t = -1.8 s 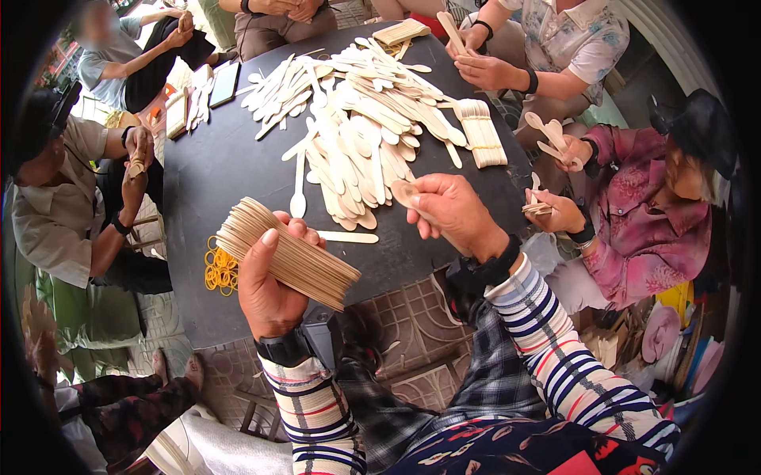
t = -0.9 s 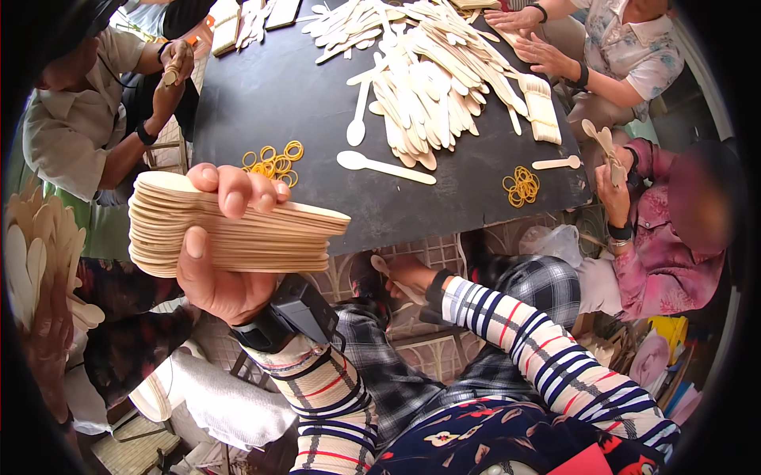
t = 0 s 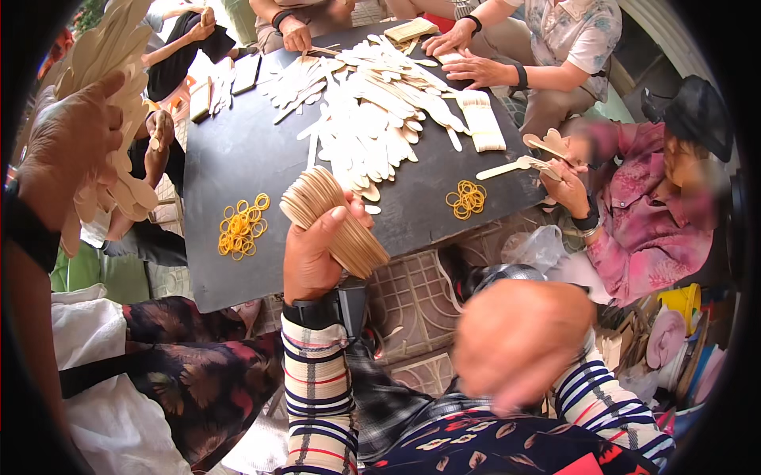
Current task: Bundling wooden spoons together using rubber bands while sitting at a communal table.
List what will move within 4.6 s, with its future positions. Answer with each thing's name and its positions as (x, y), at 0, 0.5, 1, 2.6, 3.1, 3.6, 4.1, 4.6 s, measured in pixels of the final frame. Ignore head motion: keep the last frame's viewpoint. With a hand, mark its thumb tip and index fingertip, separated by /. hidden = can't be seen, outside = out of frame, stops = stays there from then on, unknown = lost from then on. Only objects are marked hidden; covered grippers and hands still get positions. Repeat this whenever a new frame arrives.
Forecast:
stack of wooden spoons: (335, 221) (370, 223) (401, 230) (440, 232) (419, 231) (438, 241) (437, 238) (442, 246)
brownish wooden spoon: hidden hidden hidden hidden hidden (396, 189) (399, 182) (360, 211)
left hand: (348, 207)/(355, 189) (380, 213)/(382, 199) (419, 226)/(418, 215) (462, 240)/(458, 226) (443, 234)/(439, 219) (459, 253)/(461, 233) (460, 254)/(462, 234) (462, 266)/(467, 232)
right hand: (508, 403)/(492, 390) (660, 365)/(637, 372) (656, 329)/(635, 332) (687, 278)/(674, 281) (448, 148)/(444, 152) (401, 179)/(406, 176) (415, 186)/(413, 187) (377, 218)/(381, 214)

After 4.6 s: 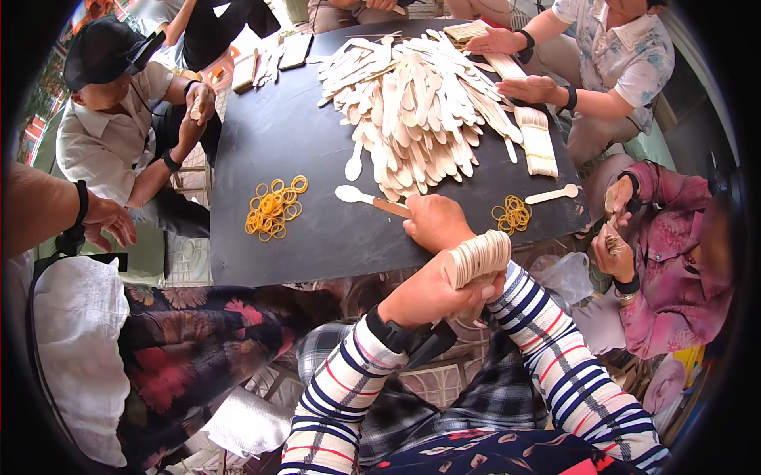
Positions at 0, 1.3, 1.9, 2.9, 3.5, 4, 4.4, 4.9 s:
stack of wooden spoons: (477, 267) (400, 246) (319, 228) (354, 217) (372, 216) (373, 213) (374, 213) (383, 211)
pale wooden spoon: (366, 198) (366, 198) (370, 204) (383, 191) (387, 206) (383, 210) (384, 211) (415, 204)
left hand: (494, 294)/(506, 256) (420, 257)/(431, 223) (314, 209)/(322, 196) (344, 198)/(359, 183) (373, 204)/(381, 182) (382, 200)/(380, 184) (386, 203)/(384, 183) (389, 196)/(395, 183)
right hand: (410, 220)/(415, 216) (415, 297)/(400, 284) (406, 218)/(407, 219) (418, 218)/(408, 220) (422, 225)/(417, 229) (413, 238)/(415, 229) (417, 235)/(422, 231) (430, 219)/(435, 222)

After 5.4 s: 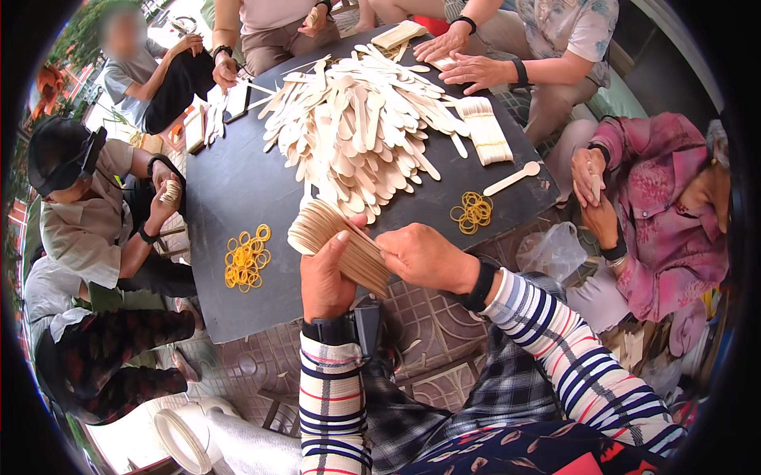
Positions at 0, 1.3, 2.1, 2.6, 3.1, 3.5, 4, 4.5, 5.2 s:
stack of wooden spoons: (340, 246) (336, 254) (310, 258) (298, 257) (316, 250) (345, 246) (389, 246) (389, 255) (347, 261)
pale wooden spoon: hidden hidden hidden (391, 166) (391, 161) (418, 224) (408, 210) hidden hidden
left hand: (344, 234)/(344, 215) (330, 244)/(335, 224) (305, 246)/(308, 229) (295, 247)/(298, 229) (316, 238)/(318, 220) (362, 240)/(358, 220) (403, 242)/(397, 215) (407, 256)/(406, 226) (352, 251)/(353, 233)
right hand: (382, 252)/(391, 252) (372, 257)/(365, 266) (371, 209)/(378, 199) (399, 175)/(403, 182) (430, 182)/(431, 179) (443, 205)/(442, 210) (415, 209)/(413, 212) (408, 228)/(396, 225) (398, 182)/(402, 181)

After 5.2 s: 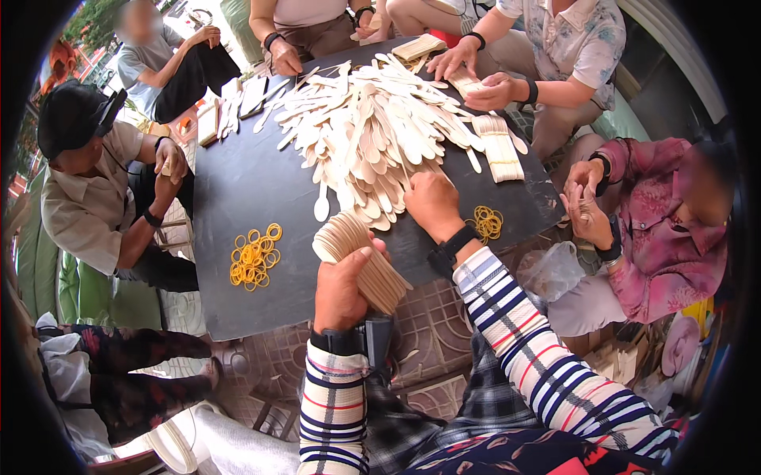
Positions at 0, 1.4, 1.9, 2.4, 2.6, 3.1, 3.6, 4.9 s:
stack of wooden spoons: (361, 261) (389, 252) (399, 248) (428, 262) (438, 269) (438, 268) (452, 274) (378, 236)
pale wooden spoon: (405, 176) (411, 225) (416, 241) hidden hidden hidden hidden hidden
left hand: (367, 251)/(368, 234) (397, 242)/(399, 219) (412, 246)/(410, 224) (442, 267)/(444, 244) (454, 274)/(455, 250) (452, 271)/(456, 248) (472, 287)/(473, 261) (370, 226)/(375, 204)
right hand: (410, 189)/(413, 189) (438, 258)/(442, 264) (436, 269)/(434, 270) (437, 255)/(413, 219) (438, 261)/(413, 237) (435, 251)/(416, 239) (412, 200)/(406, 189) (436, 232)/(426, 236)

